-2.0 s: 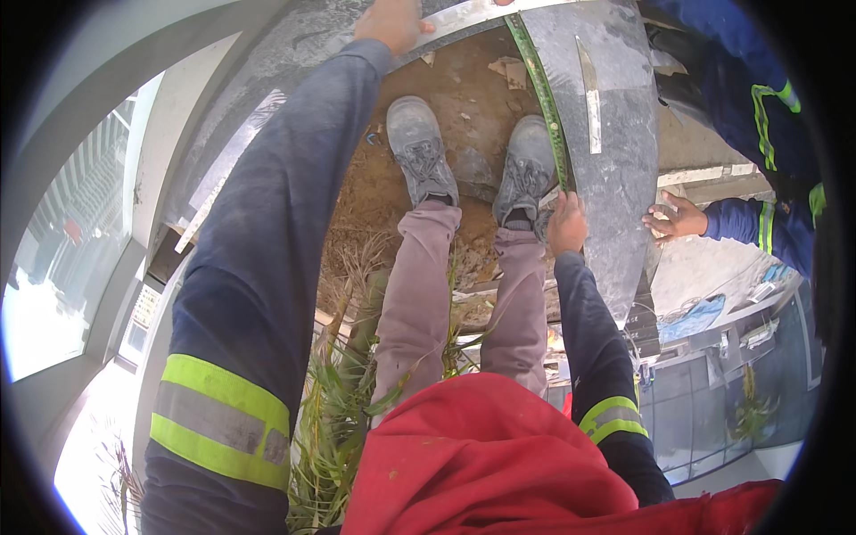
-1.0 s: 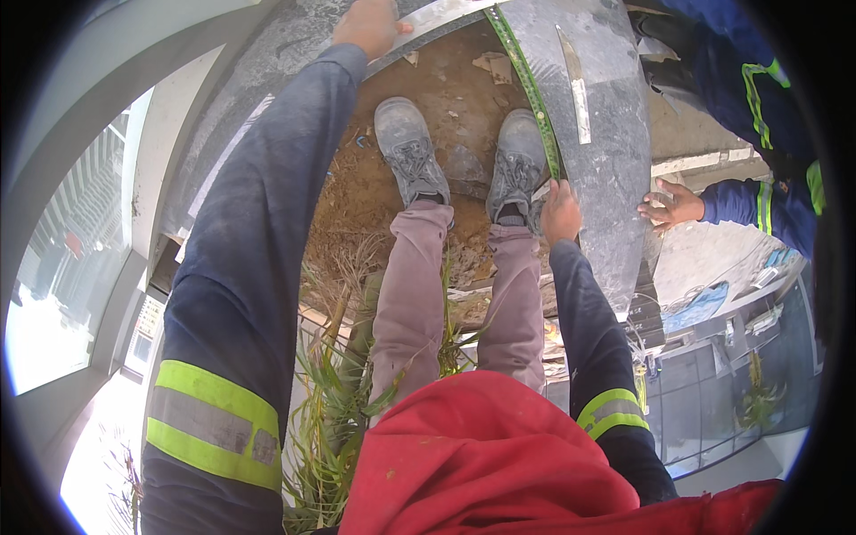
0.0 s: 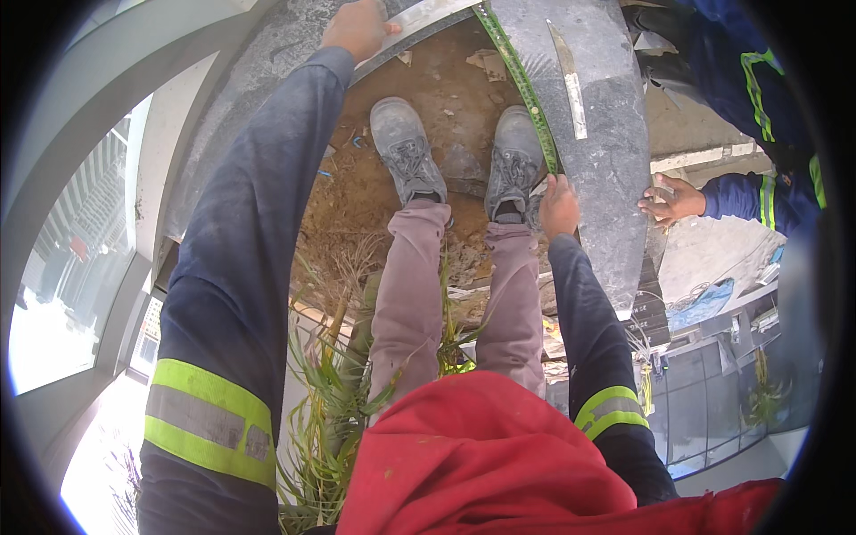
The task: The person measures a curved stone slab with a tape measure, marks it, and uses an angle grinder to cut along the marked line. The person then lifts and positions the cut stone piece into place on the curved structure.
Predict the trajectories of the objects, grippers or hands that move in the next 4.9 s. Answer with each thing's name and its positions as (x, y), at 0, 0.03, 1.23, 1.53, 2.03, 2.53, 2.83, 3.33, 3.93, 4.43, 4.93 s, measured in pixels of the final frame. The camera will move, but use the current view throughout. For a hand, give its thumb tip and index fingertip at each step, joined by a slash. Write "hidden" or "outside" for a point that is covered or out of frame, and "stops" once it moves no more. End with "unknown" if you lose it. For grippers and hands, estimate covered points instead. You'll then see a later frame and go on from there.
tape measure with green blade: (538, 201) (537, 200) (479, 242) (458, 255) (416, 226) (333, 262) (314, 284) (302, 313) (296, 329) (289, 302) (299, 284)
metal knife: (571, 79) (571, 79) (571, 79) (571, 79) (608, 71) (363, 116) (243, 194) (292, 156) (173, 199) (207, 202) (212, 206)
long aluminum straightedge: (404, 24) (404, 24) (404, 24) (404, 24) (404, 24) (404, 24) (404, 24) (404, 24) (404, 24) (296, 84) (248, 107)
left hand: (393, 27)/(373, 27) (393, 26)/(373, 26) (491, 219)/(506, 192) (452, 222)/(459, 218) (385, 218)/(389, 210) (308, 259)/(317, 252) (297, 283)/(301, 275) (288, 308)/(298, 302) (276, 314)/(288, 313) (275, 291)/(288, 292) (286, 274)/(298, 275)
right hand: (550, 176)/(556, 180) (550, 176)/(556, 178) (487, 206)/(485, 198) (535, 125)/(550, 104) (595, 80)/(603, 73) (384, 141)/(379, 124) (246, 213)/(243, 189) (285, 188)/(298, 161) (177, 228)/(179, 207) (217, 213)/(200, 202) (218, 213)/(204, 210)

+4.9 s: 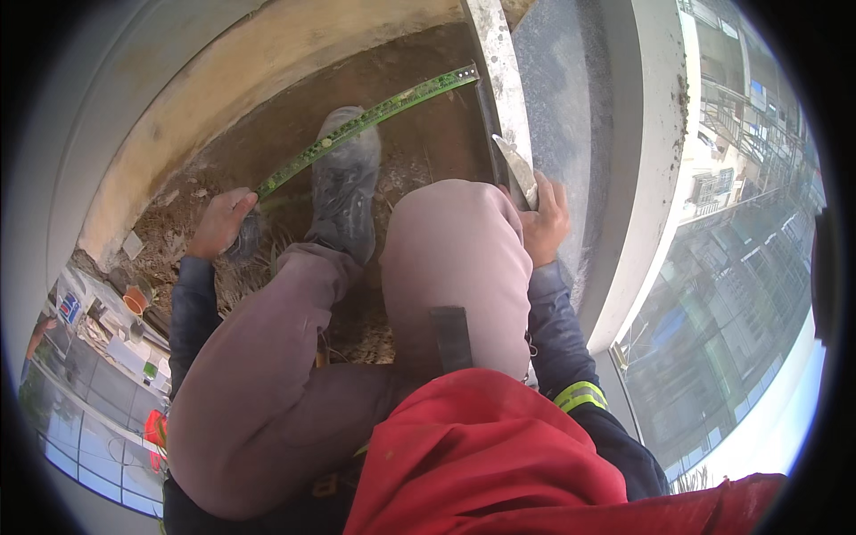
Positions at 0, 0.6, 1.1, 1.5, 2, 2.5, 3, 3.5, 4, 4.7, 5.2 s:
tape measure with green blade: (243, 238) (238, 232) (232, 224) (228, 227) (231, 235) (231, 235) (231, 234) (232, 231) (231, 230) (230, 230) (251, 195)
metal knife: (518, 171) (527, 168) (537, 172) (534, 169) (531, 172) (520, 171) (526, 169) (524, 170) stops
long aluminum straightedge: (512, 127) (520, 122) (516, 141) (507, 141) (511, 127) (503, 124) (506, 122) (502, 124) (501, 124) (495, 126) (493, 122)
left hand: (253, 193)/(247, 209) (258, 183)/(244, 200) (252, 175)/(238, 191) (251, 179)/(234, 198) (257, 185)/(238, 202) (257, 188)/(239, 203) (259, 187)/(244, 203) (257, 185)/(238, 204) (257, 185)/(238, 206) (257, 183)/(237, 205) (226, 146)/(227, 104)
right hand: (504, 191)/(533, 173) (502, 190)/(535, 169) (498, 193)/(534, 168) (498, 192)/(534, 165) (504, 189)/(534, 158) stops

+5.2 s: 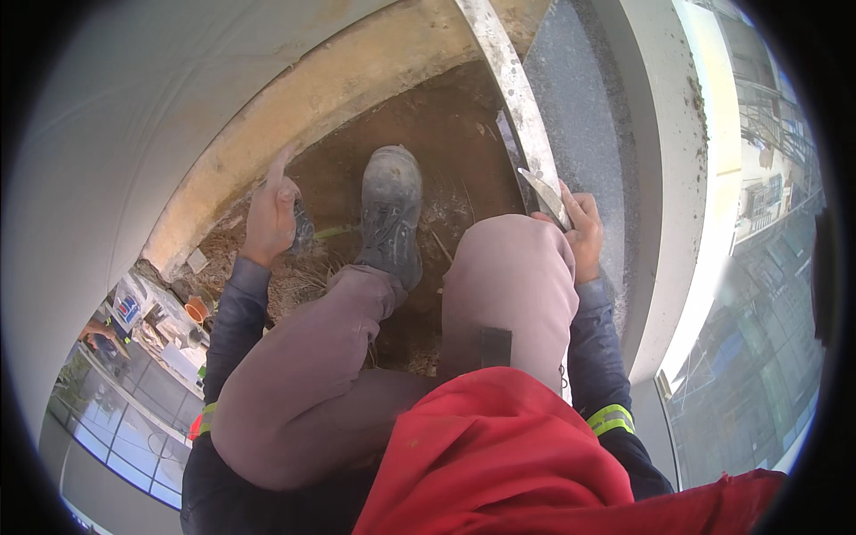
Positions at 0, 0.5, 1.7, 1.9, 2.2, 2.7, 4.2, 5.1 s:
tape measure with green blade: (300, 225) (276, 114) stops
metal knife: (547, 198) (533, 185) (562, 355) (507, 391) (521, 416) (558, 410) (553, 415) (556, 392)
long aluminum straightedge: (535, 147) (523, 129) (558, 300) (548, 305) (534, 290) (542, 276) (530, 281) (530, 282)
left hand: (278, 182)/(277, 145) (452, 106)/(451, 80) (501, 101)/(544, 113) (501, 104)/(545, 128) (496, 105)/(530, 128) (495, 95)/(525, 107) (493, 88)/(521, 106) (492, 78)/(514, 88)
right hand: (530, 218)/(556, 179) (528, 207)/(549, 172) (533, 355)/(548, 364) (501, 381)/(507, 388) (516, 411)/(521, 413) (558, 400)/(555, 396) (548, 403)/(543, 398) (545, 398)/(542, 396)

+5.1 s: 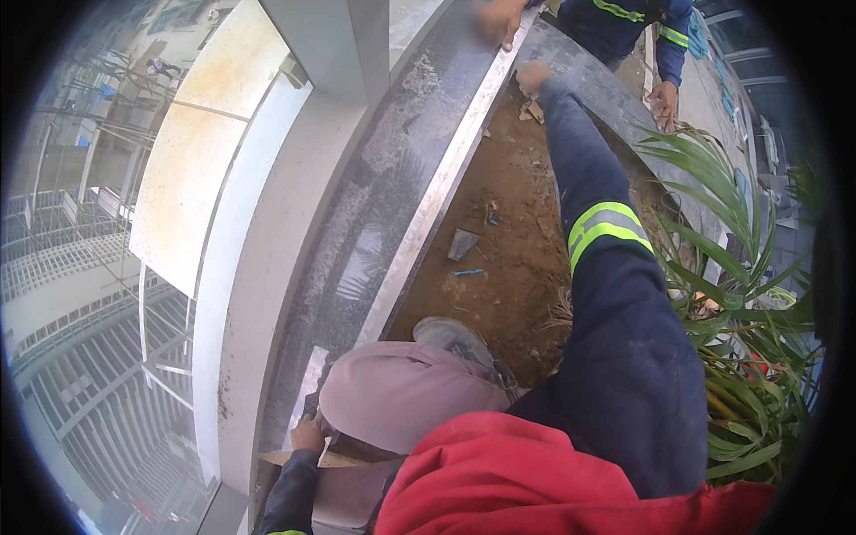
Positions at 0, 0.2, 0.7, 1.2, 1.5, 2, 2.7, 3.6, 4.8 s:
metal knife: (489, 102) (481, 110) (493, 99) (496, 104) (442, 246) (406, 323) (363, 413) (345, 462) (366, 393)
long aluminum straightedge: (423, 221) (415, 219) (418, 222) (422, 228) (408, 273) (377, 313) (354, 354) (347, 386) (345, 391)
left hand: (326, 434)/(320, 417) (328, 437)/(321, 423) (325, 434)/(321, 428) (326, 432)/(323, 408) (335, 428)/(331, 392) stops
right hand: (514, 91)/(515, 93) (483, 124)/(490, 113) (493, 107)/(500, 98) (490, 126)/(494, 116) (439, 278)/(452, 247) (476, 207)/(481, 197) (368, 436)/(376, 409) (350, 492)/(355, 462) (359, 424)/(371, 390)

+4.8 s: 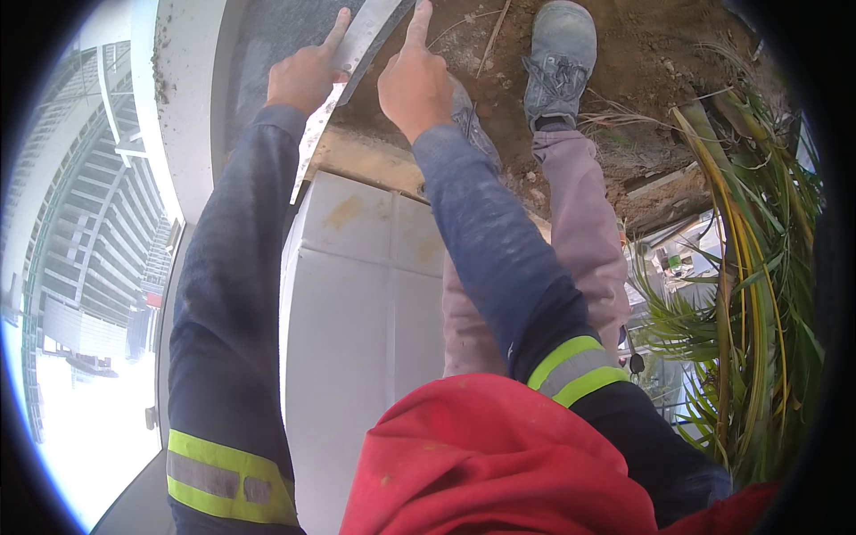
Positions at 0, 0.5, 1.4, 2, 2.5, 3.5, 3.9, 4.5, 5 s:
metal knife: (420, 8) outside outside (328, 206) hidden hidden hidden (428, 75) (579, 189)
long aluminum straightedge: (372, 20) outside outside (381, 8) outside outside outside outside outside
left hand: (337, 74)/(343, 17) (334, 84)/(339, 22) (335, 87)/(344, 25) (340, 71)/(351, 11) (331, 86)/(341, 22) (334, 100)/(331, 36) (338, 91)/(342, 29) (338, 82)/(343, 20) (339, 90)/(325, 75)
right hand: (396, 60)/(429, 7) outside (495, 27)/outside (338, 220)/(337, 173) unknown

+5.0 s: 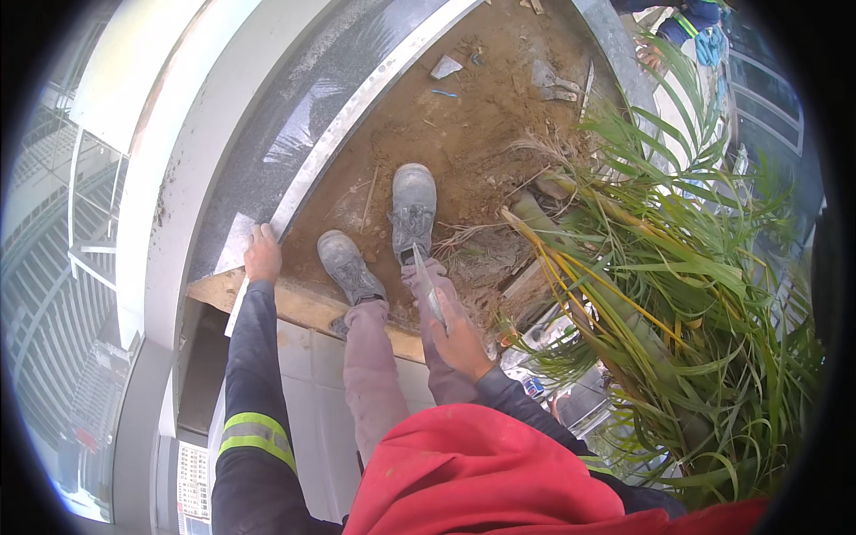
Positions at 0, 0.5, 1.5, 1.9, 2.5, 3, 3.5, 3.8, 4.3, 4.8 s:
metal knife: (429, 288) (430, 306) (447, 291) (471, 254) (548, 190) (650, 60) (579, 48) (592, 55) (592, 62) (581, 58)
long aluminum straightedge: (334, 134) (342, 126) (464, 100) (566, 90) hidden hidden hidden hidden hidden hidden
left hand: (275, 242)/(266, 230) (264, 273)/(247, 255) (369, 251)/(341, 228) (514, 159)/(475, 133) (588, 183)/(579, 101) unknown
right hand: (435, 323)/(443, 289) (431, 342)/(441, 308) (447, 329)/(455, 293) (468, 292)/(480, 252) (545, 227)/(535, 233) (655, 96)/(648, 87) (595, 78)/(583, 73) (603, 70)/(587, 72) (606, 77)/(590, 81) (591, 74)/(588, 80)

